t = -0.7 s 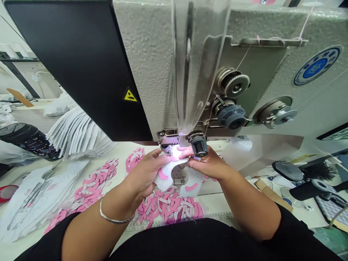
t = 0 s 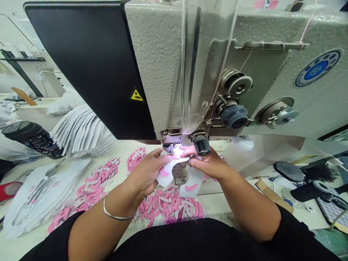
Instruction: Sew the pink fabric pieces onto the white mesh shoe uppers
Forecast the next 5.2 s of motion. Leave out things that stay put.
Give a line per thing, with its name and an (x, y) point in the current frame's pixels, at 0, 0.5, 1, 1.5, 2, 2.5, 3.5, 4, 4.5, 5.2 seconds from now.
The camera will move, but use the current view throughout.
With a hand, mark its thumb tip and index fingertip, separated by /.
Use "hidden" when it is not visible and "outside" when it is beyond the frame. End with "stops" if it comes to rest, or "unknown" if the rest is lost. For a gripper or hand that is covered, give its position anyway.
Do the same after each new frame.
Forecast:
white mesh shoe upper with pink trim: (178, 164) (177, 162) (176, 161) (177, 162) (176, 172) (176, 180) (172, 179) (171, 166) (174, 164) (176, 162)
left hand: (176, 156)/(175, 153) (166, 167)/(167, 165) (164, 164)/(164, 163) (158, 153)/(156, 154) (175, 156)/(174, 160) (175, 155)/(177, 155) (160, 169)/(156, 172) (168, 160)/(163, 163) (134, 154)/(132, 156) (136, 162)/(136, 160)
right hand: (188, 160)/(181, 157) (189, 159)/(181, 157) (189, 158)/(181, 157) (184, 163)/(177, 157) (183, 166)/(175, 157) (188, 166)/(173, 157) (183, 162)/(178, 155) (184, 170)/(180, 162) (193, 168)/(186, 164) (192, 171)/(185, 166)

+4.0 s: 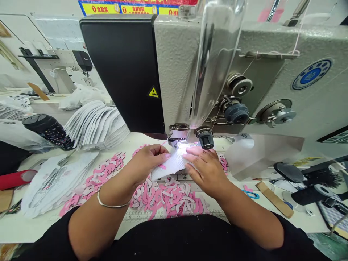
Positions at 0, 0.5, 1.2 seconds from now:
left hand: (172, 154)/(167, 158) (140, 149)/(138, 150) (141, 157)/(141, 155)
right hand: (187, 165)/(183, 157) (196, 164)/(189, 159) (195, 167)/(188, 161)

